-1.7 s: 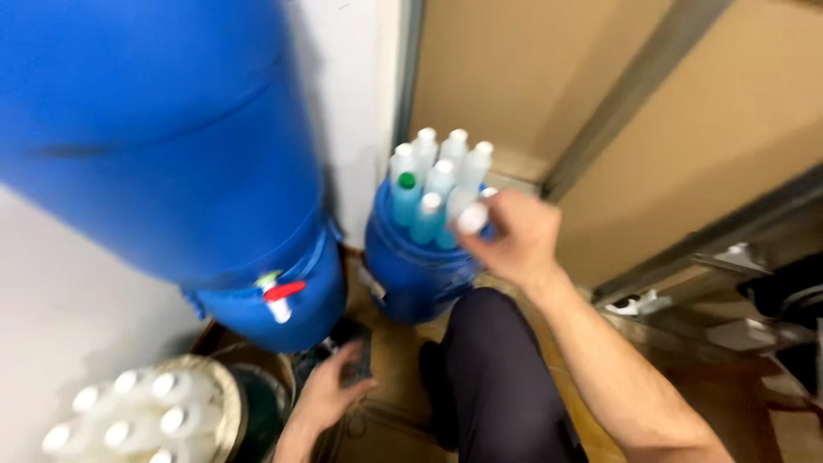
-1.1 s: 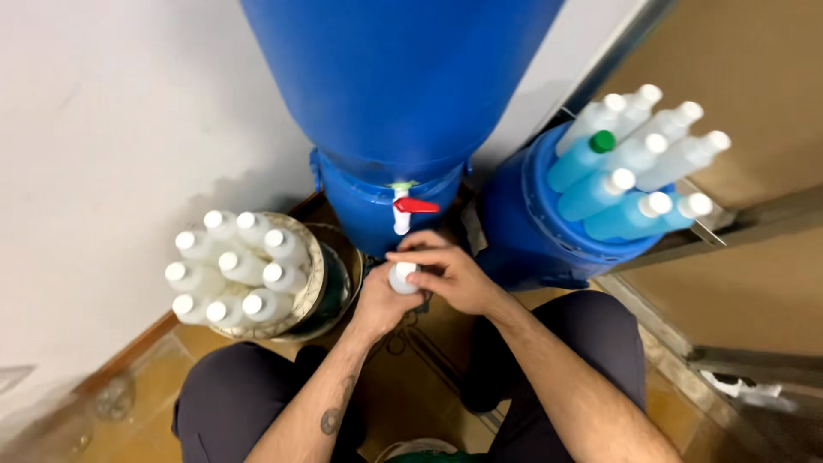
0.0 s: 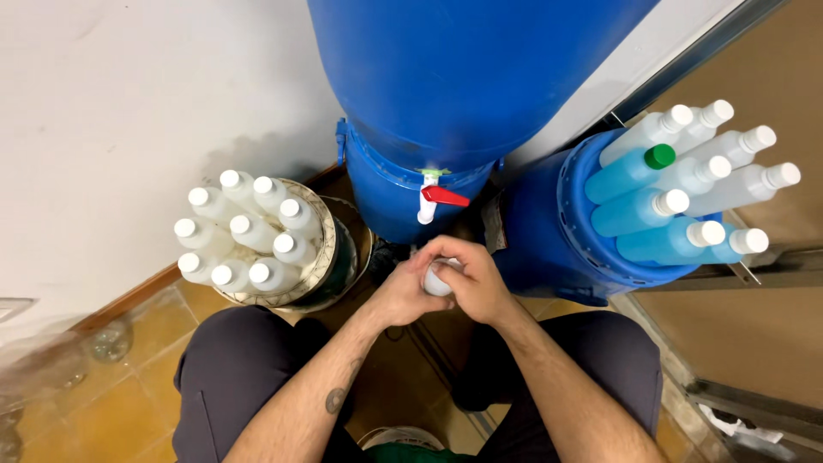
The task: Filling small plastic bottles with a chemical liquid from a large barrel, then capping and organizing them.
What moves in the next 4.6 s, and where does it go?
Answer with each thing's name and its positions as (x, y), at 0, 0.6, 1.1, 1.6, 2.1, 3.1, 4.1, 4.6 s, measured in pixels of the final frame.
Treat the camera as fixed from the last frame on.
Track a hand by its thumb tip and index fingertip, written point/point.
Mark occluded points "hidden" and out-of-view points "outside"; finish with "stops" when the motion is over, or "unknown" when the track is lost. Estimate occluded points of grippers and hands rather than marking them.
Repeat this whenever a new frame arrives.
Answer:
small translucent plastic bottle: (437, 280) (430, 274) (419, 237) stops
white screw cap: (438, 268) (440, 259) (476, 234) (463, 261) (457, 263) (477, 252) stops
red tap handle: (445, 197) (445, 197) (446, 196) (435, 204) stops
left hand: (456, 308)/(456, 265) (457, 297)/(456, 268) (445, 255)/(427, 218) (439, 249)/(419, 209) (442, 249)/(421, 210) (412, 254)/(401, 228) (402, 221)/(406, 226) (401, 221)/(405, 226)
right hand: (428, 264)/(415, 264) (416, 259)/(402, 247) (458, 230)/(460, 186) (452, 251)/(449, 210) (442, 259)/(438, 213) (452, 247)/(442, 234) (450, 240)/(441, 243) (449, 240)/(441, 245)

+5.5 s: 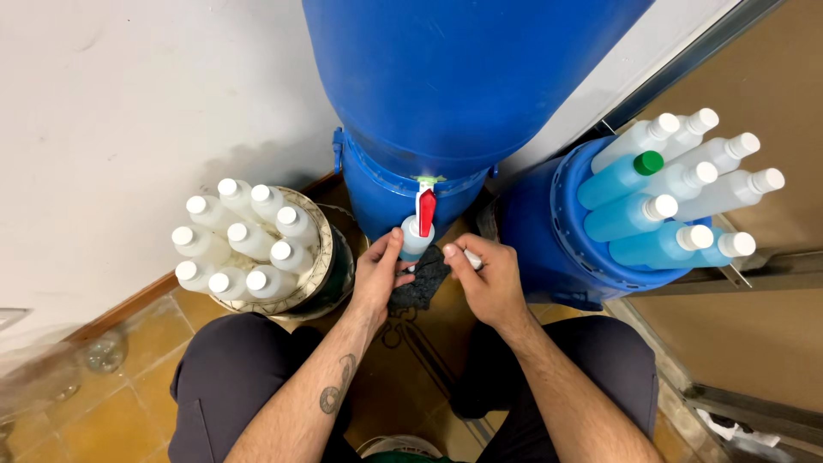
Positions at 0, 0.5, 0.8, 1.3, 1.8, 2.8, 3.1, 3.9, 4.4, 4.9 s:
small translucent plastic bottle: (415, 239) (416, 240) (416, 239) (415, 239) (414, 239) (410, 237) (412, 236) (414, 241) (422, 249) (429, 257)
white screw cap: (472, 260) (474, 254) (474, 251) hidden hidden hidden hidden (467, 256) (469, 233) (446, 246)
red tap handle: (426, 212) (426, 212) (426, 212) (426, 212) (426, 212) (428, 209) (430, 209) (440, 201) stops
left hand: (398, 226)/(402, 233) (399, 227)/(403, 233) (400, 227)/(402, 232) (399, 225)/(402, 231) (398, 225)/(404, 230) (427, 252)/(409, 222) (427, 252)/(408, 223) (428, 252)/(415, 225) (435, 259)/(423, 233) (442, 271)/(430, 239)
right hand: (447, 245)/(444, 265) (451, 240)/(440, 247) (454, 240)/(440, 239) (444, 243)/(439, 233) (419, 243)/(435, 214) (416, 232)/(439, 201) (422, 230)/(437, 196) (471, 222)/(455, 224) (470, 220)/(461, 213) (439, 244)/(438, 224)

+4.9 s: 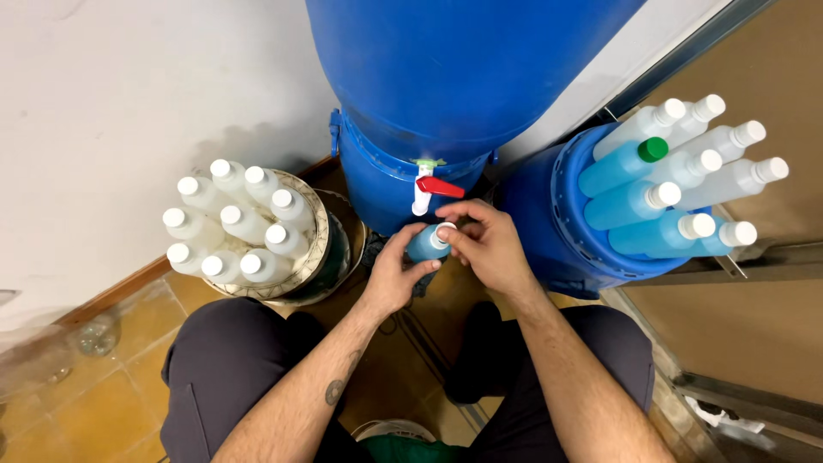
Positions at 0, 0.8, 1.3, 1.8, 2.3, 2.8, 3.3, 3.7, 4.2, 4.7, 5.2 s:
small translucent plastic bottle: (427, 244) (420, 242) (421, 239) (417, 240) (420, 239) (420, 242) (431, 247) (544, 270) outside (734, 215) (724, 215)
white screw cap: (445, 233) (434, 236) (434, 231) (431, 235) (436, 234) (435, 237) (435, 241) (591, 254) outside outside (770, 213)
small translucent plastic bottle: (727, 183) (727, 183) (727, 183) (727, 183) (727, 183) (727, 183) (727, 183) (727, 183) (727, 183) (727, 183) outside
white screw cap: (777, 168) (777, 168) (777, 168) (777, 168) (777, 168) (777, 168) (777, 168) (777, 168) (777, 168) (777, 168) outside
left hand: (440, 259)/(428, 226) (438, 256)/(423, 222) (435, 250)/(421, 219) (433, 251)/(420, 219) (435, 254)/(421, 220) (437, 260)/(423, 225) (441, 261)/(434, 222) (444, 290)/(452, 258) (442, 282)/(445, 269) stops
right hand: (438, 231)/(437, 210) (439, 238)/(425, 227) (426, 250)/(431, 223) (437, 240)/(421, 224) (430, 247)/(425, 224) (436, 233)/(445, 231) (419, 250)/(426, 228) (557, 248)/(560, 239) outside (740, 182)/(738, 210) outside

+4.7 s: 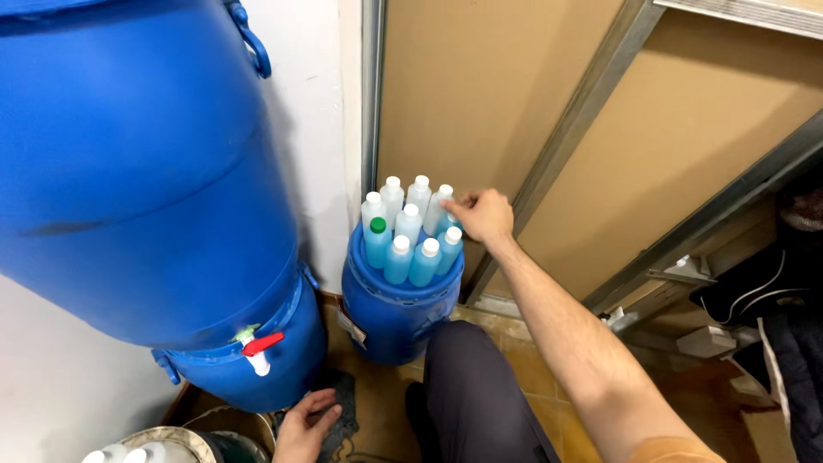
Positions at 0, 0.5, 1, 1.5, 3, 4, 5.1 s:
white screw cap: (469, 192) (457, 210) stops
small translucent plastic bottle: (437, 212) (458, 169) (325, 387) (287, 410) (264, 384) stops
white screw cap: (445, 190) (465, 146) (323, 361) (276, 399) (307, 357) (310, 370) (313, 385)
left hand: (340, 407)/(336, 391) (336, 403)/(333, 391) (341, 423)/(314, 389) (322, 414)/(304, 390) (294, 379)/(256, 362) (297, 385)/(255, 363) (290, 382)/(261, 369)
right hand: (443, 202)/(458, 214) (458, 151)/(472, 152) (311, 372)/(338, 356) (282, 416)/(265, 388) (295, 367)/(272, 322) (303, 375)/(270, 365) (304, 405)/(272, 362)

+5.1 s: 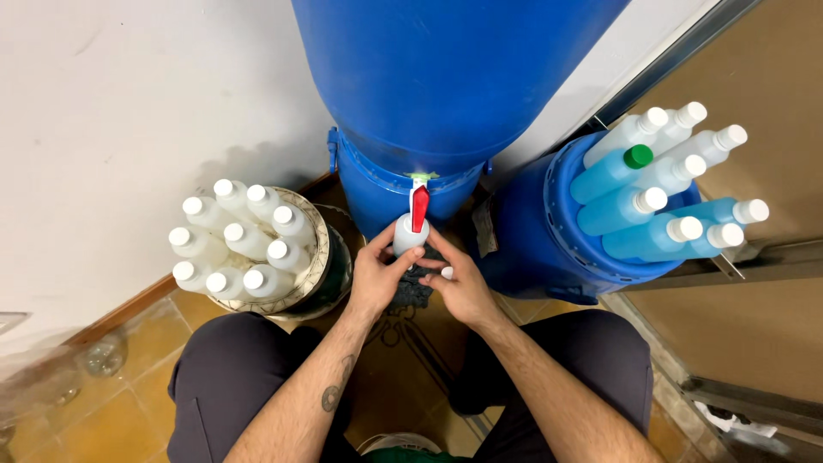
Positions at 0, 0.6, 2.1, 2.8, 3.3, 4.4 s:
white screw cap: (447, 271) (447, 272) (445, 274) (444, 272) (443, 273) (453, 233)
left hand: (424, 249)/(405, 218) (405, 232)/(406, 218) (399, 228)/(407, 217) (399, 226)/(407, 215) (398, 227)/(406, 216) (403, 253)/(408, 218)
right hand: (425, 278)/(421, 221) (427, 277)/(424, 220) (425, 278)/(424, 220) (424, 277)/(422, 219) (422, 276)/(422, 219) (406, 239)/(435, 198)

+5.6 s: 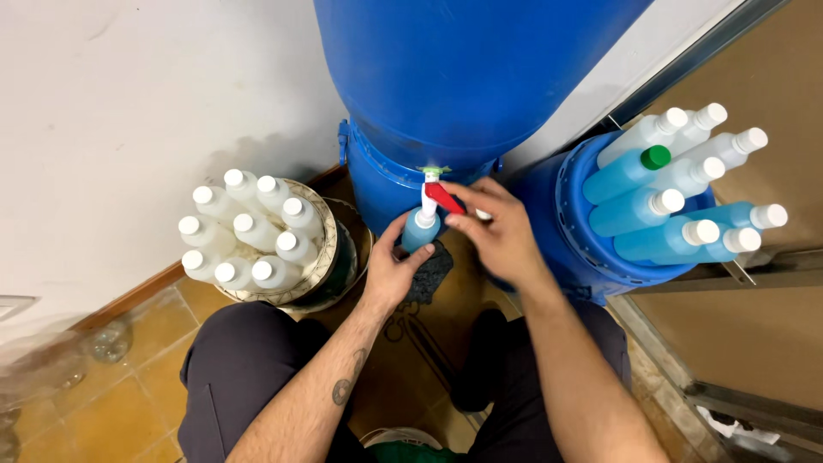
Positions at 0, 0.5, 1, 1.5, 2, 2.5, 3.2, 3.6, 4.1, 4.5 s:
small translucent plastic bottle: (419, 230) (419, 230) (425, 255) stops
white screw cap: (482, 213) (484, 218) (463, 229) (441, 241) (440, 249) (447, 251) (446, 252) (444, 248) stops
left hand: (432, 242)/(417, 208) (435, 242)/(421, 210) (451, 267)/(441, 232) (447, 267)/(439, 231) (444, 270)/(432, 231) (446, 276)/(435, 236) (447, 277)/(436, 236) (445, 270)/(433, 235) stops
right hand: (444, 218)/(442, 184) (454, 219)/(452, 201) (425, 249)/(416, 240) (437, 250)/(434, 231) (449, 251)/(432, 237) (432, 261)/(464, 255) (440, 260)/(433, 239) (436, 265)/(435, 229) (440, 251)/(475, 273) (438, 266)/(434, 237)

